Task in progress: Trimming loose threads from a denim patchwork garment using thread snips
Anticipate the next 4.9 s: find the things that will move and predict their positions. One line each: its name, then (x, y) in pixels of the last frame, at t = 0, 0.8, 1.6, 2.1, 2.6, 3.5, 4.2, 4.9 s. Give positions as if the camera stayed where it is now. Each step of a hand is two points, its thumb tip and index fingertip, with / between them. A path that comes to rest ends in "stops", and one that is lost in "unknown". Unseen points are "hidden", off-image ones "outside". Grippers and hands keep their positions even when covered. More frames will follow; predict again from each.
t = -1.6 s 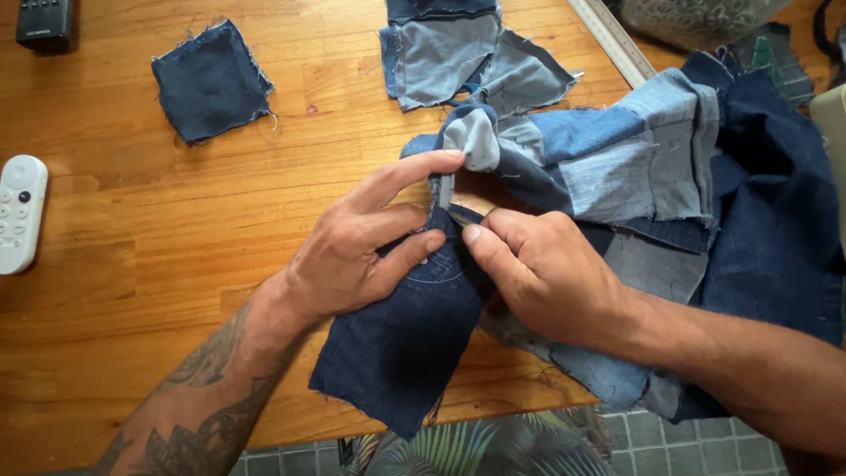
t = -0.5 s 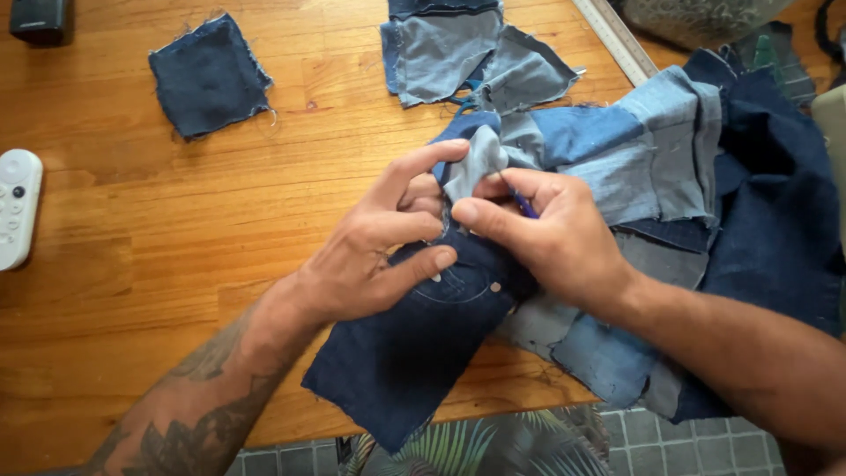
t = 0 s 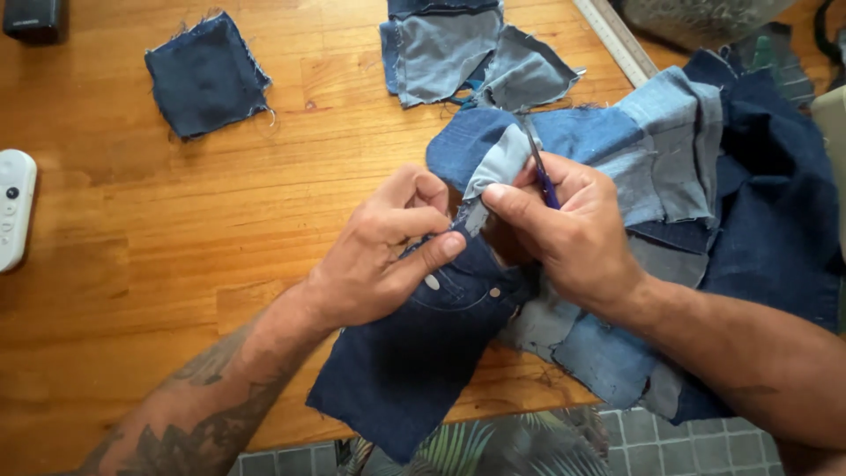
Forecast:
blue-handled thread snips: (541, 169) (477, 213) (471, 213) (470, 211) (471, 211) (471, 213) (502, 221) (517, 218)
dark denim pocket piece: (412, 341) (419, 324) (421, 323) (419, 325) (420, 325) (419, 325) (423, 329) (422, 343)
left hand: (460, 240)/(443, 252) (441, 212)/(434, 226) (443, 215)/(434, 229) (443, 215)/(434, 229) (444, 218)/(432, 235) (444, 219)/(422, 241) (430, 213)/(398, 231) (442, 235)/(443, 235)
right hand: (491, 190)/(519, 210) (475, 233)/(505, 239) (474, 228)/(505, 259) (474, 227)/(505, 254) (471, 227)/(503, 254) (472, 228)/(502, 254) (467, 238)/(486, 227) (494, 246)/(516, 248)

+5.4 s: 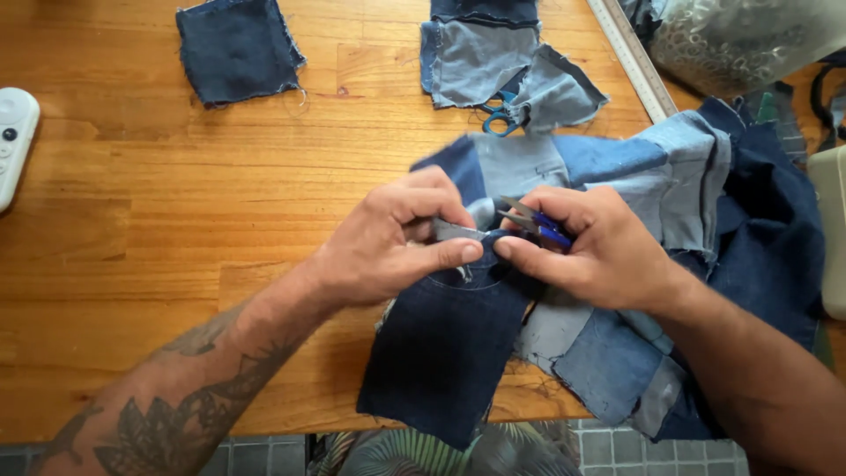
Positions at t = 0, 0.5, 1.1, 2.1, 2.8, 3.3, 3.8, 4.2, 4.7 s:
blue-handled thread snips: (533, 222) (520, 246) (512, 252) (523, 231) (545, 212) (516, 245) (513, 246) (513, 249) (515, 241)
dark denim pocket piece: (443, 341) (447, 334) (456, 332) (466, 330) (448, 326) (446, 341) stops
denim patchwork garment: (668, 227) (654, 227) (658, 231) (669, 237) (649, 200) (653, 225) stops
left hand: (480, 251)/(473, 241) (479, 239)/(465, 227) (480, 235)/(462, 238) (478, 235)/(471, 233) (462, 218)/(465, 222) (471, 236)/(467, 231) stops
right hand: (501, 250)/(510, 241) (510, 272)/(519, 227) (512, 267)/(518, 255) (495, 247)/(510, 250) (547, 237)/(543, 206) (520, 266)/(538, 265) (518, 266)/(546, 282) (519, 268)/(540, 276) (522, 263)/(533, 273)

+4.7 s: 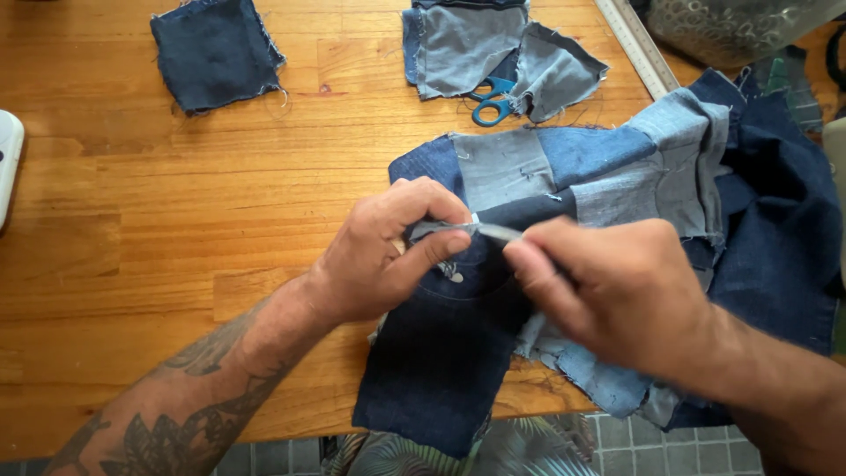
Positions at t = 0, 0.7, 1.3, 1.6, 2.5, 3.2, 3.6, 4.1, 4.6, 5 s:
blue-handled thread snips: (509, 235) (531, 255) (530, 245) (502, 298) (532, 266) (550, 218) (538, 187) (537, 227) (525, 174) (609, 207)
dark denim pocket piece: (443, 344) (440, 351) (443, 345) (438, 366) (377, 343) (380, 350) (366, 330) (365, 335) (351, 343) (360, 336)
denim patchwork garment: (654, 214) (670, 221) (671, 218) (642, 231) (706, 235) (704, 236) (707, 236) (698, 242) (696, 233) (706, 240)
left hand: (466, 236)/(463, 231) (469, 255)/(454, 254) (449, 208)/(442, 234) (466, 227)/(447, 190) (470, 264)/(460, 245) (454, 254)/(449, 229) (457, 249)/(470, 249) (469, 264)/(467, 240) (468, 263)/(450, 255) (469, 245)/(465, 223)
right hand: (517, 258)/(530, 267) (529, 277)/(534, 266) (514, 271)/(515, 264) (494, 320)/(513, 311) (544, 280)/(513, 224) (539, 217)/(527, 212) (508, 204)/(512, 195) (512, 234)/(504, 215) (526, 208)/(535, 231) (575, 199)/(554, 209)

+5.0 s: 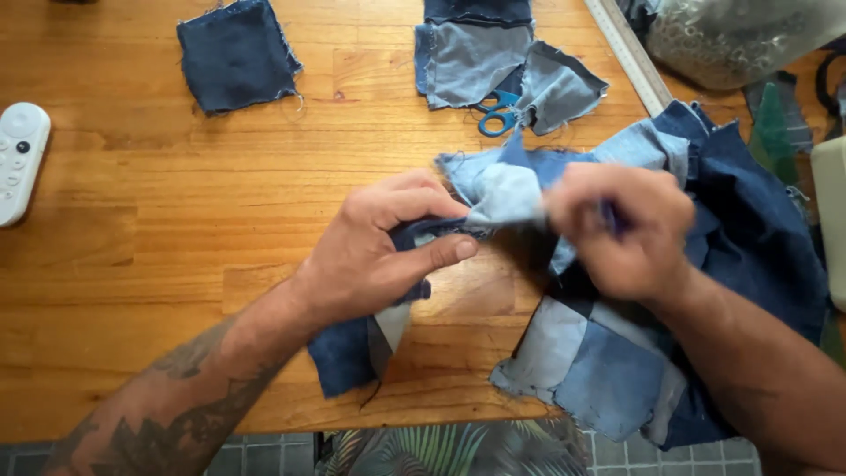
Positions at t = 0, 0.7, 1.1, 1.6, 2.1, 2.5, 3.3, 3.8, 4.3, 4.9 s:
blue-handled thread snips: (608, 216) (546, 310) (533, 322) (495, 320) (539, 226) (525, 237) (507, 251) (509, 255) (511, 255) (531, 245)
dark denim pocket piece: (368, 331) (298, 228) (363, 337) (370, 338) (370, 333) (366, 337) (358, 341) stops
denim patchwork garment: (698, 249) (695, 232) (676, 221) (650, 248) (644, 308) (634, 312) (622, 318) (625, 318) stops
left hand: (474, 248)/(471, 227) (474, 267)/(474, 246) (470, 242)/(472, 253) (459, 216)/(463, 234) (459, 224)/(468, 238) (465, 240)/(477, 249) (473, 248)/(478, 261) (473, 251)/(478, 266) (472, 250)/(479, 264) (471, 246)/(479, 258)
right hand: (576, 206)/(556, 217) (545, 265)/(539, 247) (533, 252)/(572, 289) (506, 298)/(479, 269) (539, 260)/(529, 200) (530, 249)/(516, 211) (523, 255)/(507, 230) (523, 255)/(509, 231) (528, 254)/(512, 230) (541, 258)/(531, 215)

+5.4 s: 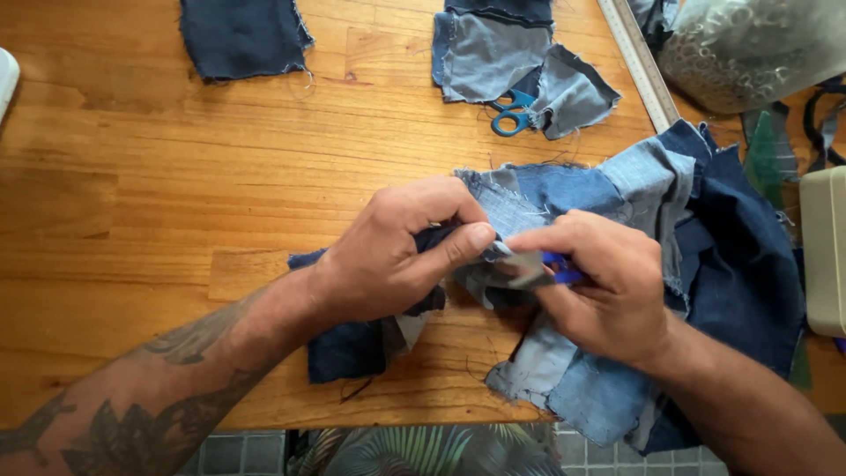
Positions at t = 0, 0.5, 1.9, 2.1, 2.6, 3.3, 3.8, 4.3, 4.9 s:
blue-handled thread snips: (545, 268) (596, 302) (521, 353) (533, 344) (573, 269) (593, 225) (570, 281) (566, 293) (585, 301)
dark denim pocket piece: (368, 337) (368, 333) (439, 266) (416, 253) (351, 216) (333, 228) (326, 232) (325, 240) (433, 303)
denim patchwork garment: (674, 258) (706, 237) (690, 266) (704, 263) (688, 278) (669, 264) (677, 269) (676, 267) (689, 259)
left hand: (486, 233)/(481, 245) (478, 221)/(460, 246) (482, 258)/(466, 256) (498, 279)/(493, 261) (495, 269)/(458, 278) (506, 278)/(487, 259) (490, 248)/(482, 256) (482, 242)/(479, 257) (486, 238)/(492, 245)
right hand: (519, 260)/(512, 248) (533, 263)/(564, 261) (527, 284)/(517, 269) (542, 284)/(546, 282) (500, 278)/(503, 260) (526, 227)/(521, 237) (510, 258)/(512, 240) (527, 252)/(531, 251) (513, 259)/(519, 235)

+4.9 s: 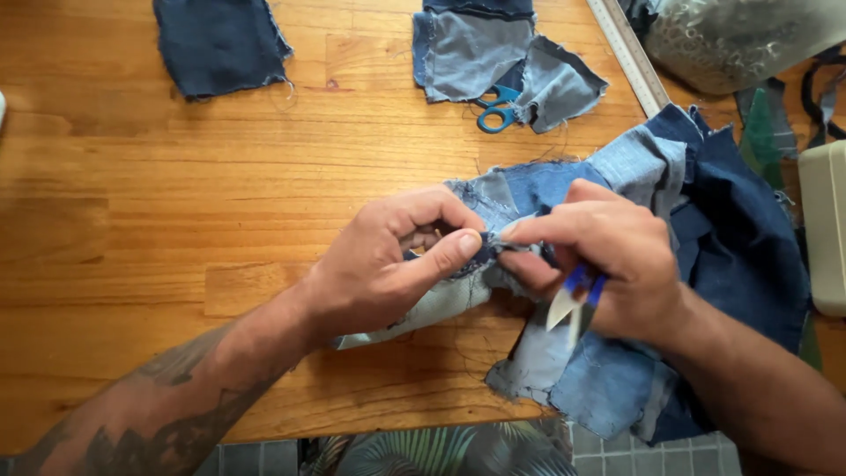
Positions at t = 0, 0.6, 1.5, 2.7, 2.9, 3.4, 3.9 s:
blue-handled thread snips: (578, 299) (548, 358) (587, 223) (529, 242) (565, 238) (534, 265) (765, 102)
dark denim pocket piece: (426, 308) (393, 340) (413, 323) (418, 307) (420, 311) (396, 351) (406, 319)
denim patchwork garment: (681, 251) (670, 241) (674, 251) (671, 239) (686, 247) (667, 254) (630, 262)
left hand: (475, 240)/(483, 247) (491, 267)/(473, 281) (479, 257)/(479, 261) (468, 229)/(471, 234) (476, 241)/(472, 241) (486, 263)/(480, 261) (443, 228)/(429, 245)
right hand: (504, 259)/(508, 235) (509, 296)/(497, 275) (510, 239)/(515, 219) (537, 263)/(540, 277) (528, 249)/(542, 244) (527, 254)/(496, 226) (669, 103)/(711, 104)

